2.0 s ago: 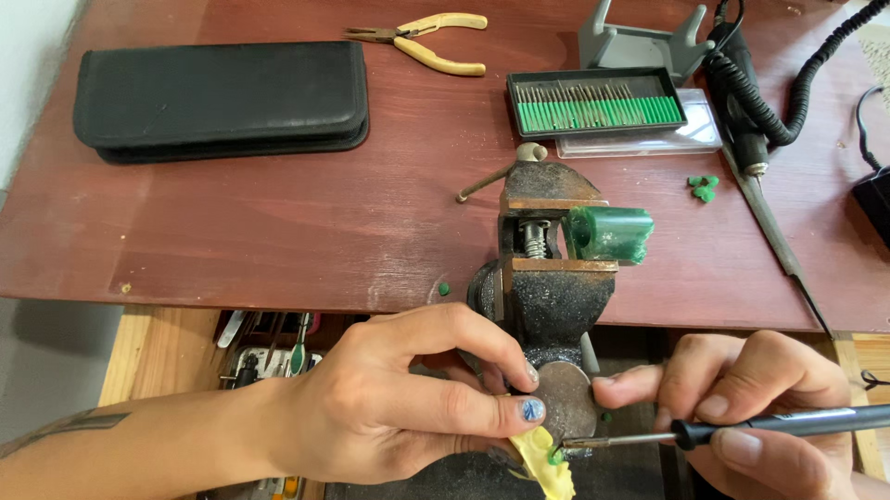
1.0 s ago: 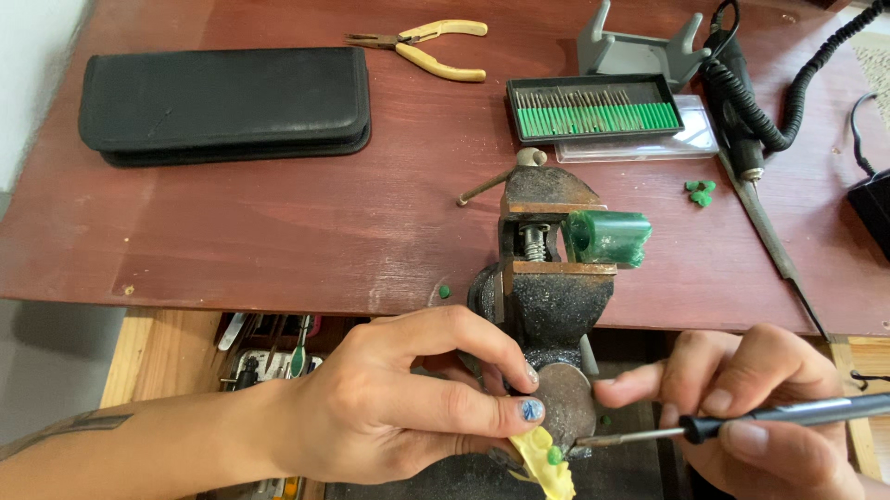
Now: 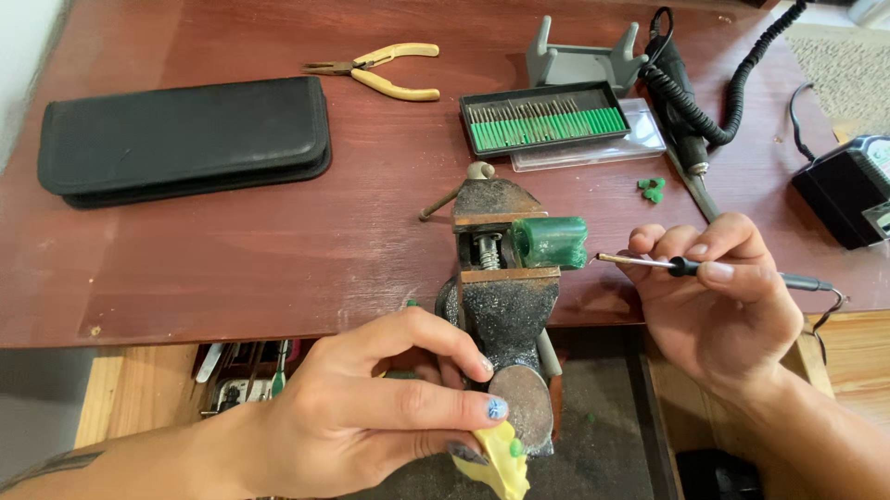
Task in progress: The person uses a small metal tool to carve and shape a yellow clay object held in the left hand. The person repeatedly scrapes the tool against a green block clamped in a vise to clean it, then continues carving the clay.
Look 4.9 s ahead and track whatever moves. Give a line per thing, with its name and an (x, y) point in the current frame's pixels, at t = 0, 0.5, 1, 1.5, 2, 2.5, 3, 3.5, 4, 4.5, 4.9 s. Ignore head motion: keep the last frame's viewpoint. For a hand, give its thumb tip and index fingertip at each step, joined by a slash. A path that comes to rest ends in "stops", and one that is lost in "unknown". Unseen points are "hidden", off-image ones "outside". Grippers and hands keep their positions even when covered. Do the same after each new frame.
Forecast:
electric wax carving pen: (713, 271) (709, 273) (706, 273) (708, 272) (709, 272) (709, 273) (708, 273) (684, 388) (673, 416) stops
left hand: (470, 434)/(494, 415) (470, 431)/(494, 406) (471, 430)/(496, 410) (469, 430)/(493, 409) (464, 424)/(491, 409) (460, 424)/(491, 409) (461, 426)/(490, 407) (452, 420)/(486, 412) (451, 410)/(482, 416) stops
right hand: (709, 281)/(704, 264) (708, 286)/(699, 265) (706, 285)/(697, 264) (704, 286)/(700, 264) (704, 286)/(700, 264) (705, 288)/(701, 266) (704, 287)/(700, 267) (689, 408)/(673, 381) (656, 426)/(660, 411) stops

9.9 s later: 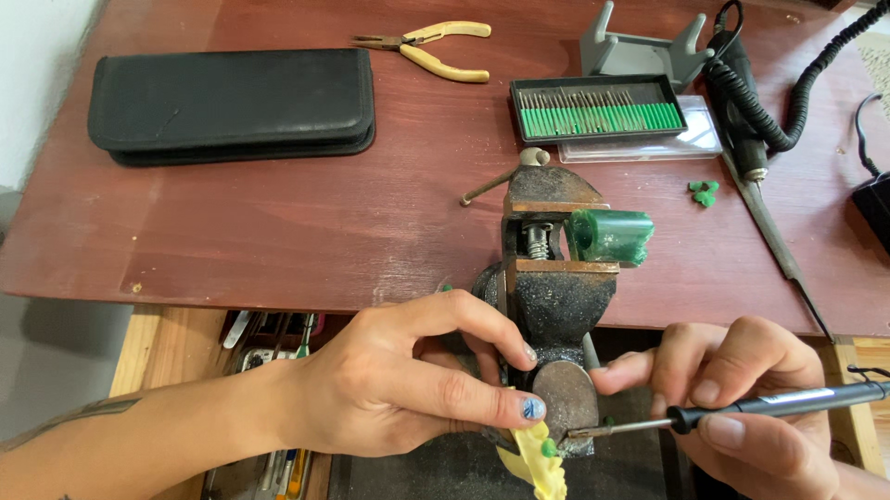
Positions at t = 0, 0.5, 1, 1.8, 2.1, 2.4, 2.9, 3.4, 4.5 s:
electric wax carving pen: (730, 412) (790, 346) (778, 287) (775, 285) (771, 282) (768, 282) (766, 279) (769, 280) (733, 412)
left hand: (497, 404)/(527, 409) (503, 427)/(529, 411) (513, 431)/(536, 409) (515, 423)/(544, 407) (513, 420)/(544, 407) (513, 421)/(543, 407) (513, 417)/(540, 405) (513, 417)/(542, 405) (504, 414)/(537, 405)
right hand: (715, 424)/(709, 405) (795, 359)/(788, 339) (772, 293)/(766, 280) (761, 292)/(761, 277) (754, 293)/(753, 275) (753, 290)/(753, 275) (752, 285)/(756, 273) (754, 288)/(754, 274) (716, 427)/(719, 413)

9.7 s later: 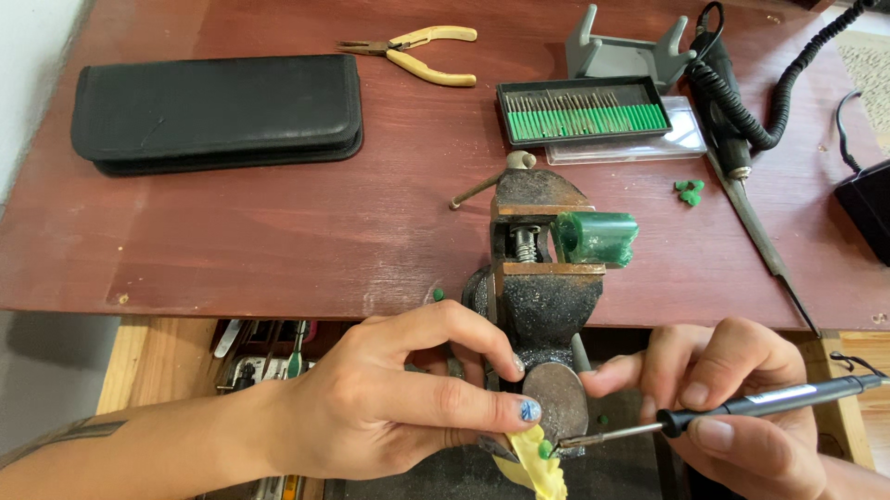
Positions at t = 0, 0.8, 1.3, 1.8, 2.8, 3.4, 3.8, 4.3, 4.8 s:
electric wax carving pen: (719, 412) (717, 414) (724, 414) (711, 396) (713, 398) (713, 395) (712, 398) (713, 395) (708, 406)
left hand: (492, 425)/(524, 414) (493, 425)/(525, 415) (475, 409)/(528, 423) (507, 446)/(531, 431) (517, 444)/(539, 426) (516, 441)/(539, 428) (513, 443)/(539, 430) (516, 442)/(533, 428) (513, 434)/(523, 435)
right hand: (709, 426)/(699, 407) (706, 428)/(700, 409) (714, 428)/(704, 409) (702, 407)/(691, 393) (705, 411)/(697, 393) (704, 407)/(696, 393) (703, 413)/(695, 395) (706, 412)/(695, 393) (695, 419)/(693, 401)

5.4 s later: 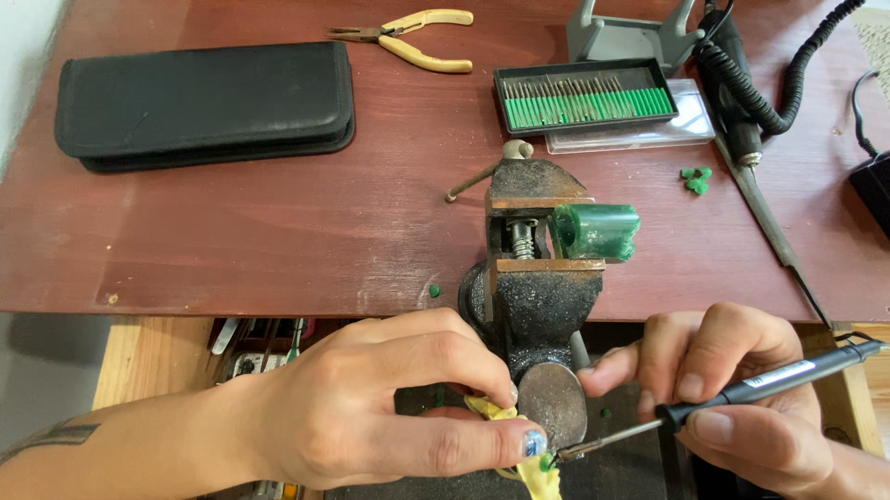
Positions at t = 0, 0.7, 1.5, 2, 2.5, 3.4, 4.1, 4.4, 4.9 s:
yellow dental model with green wax: (531, 460) (530, 461) (529, 462) (529, 462) (529, 463) (532, 465) (511, 444) stops
electric wax carving pen: (713, 403) (716, 403) (716, 403) (718, 403) (751, 373) (770, 271) (757, 274) stops
left hand: (507, 437)/(523, 439) (502, 429)/(524, 437) (500, 434)/(526, 437) (502, 434)/(528, 437) (480, 408)/(526, 438) (511, 494)/(512, 455) (489, 478)/(512, 477) (491, 476)/(508, 478) (492, 477)/(508, 487)
right hand: (700, 413)/(693, 399) (703, 418)/(695, 398) (706, 420)/(701, 401) (705, 419)/(700, 400) (748, 385)/(734, 371) (753, 278)/(757, 264) (744, 284)/(746, 265) stops

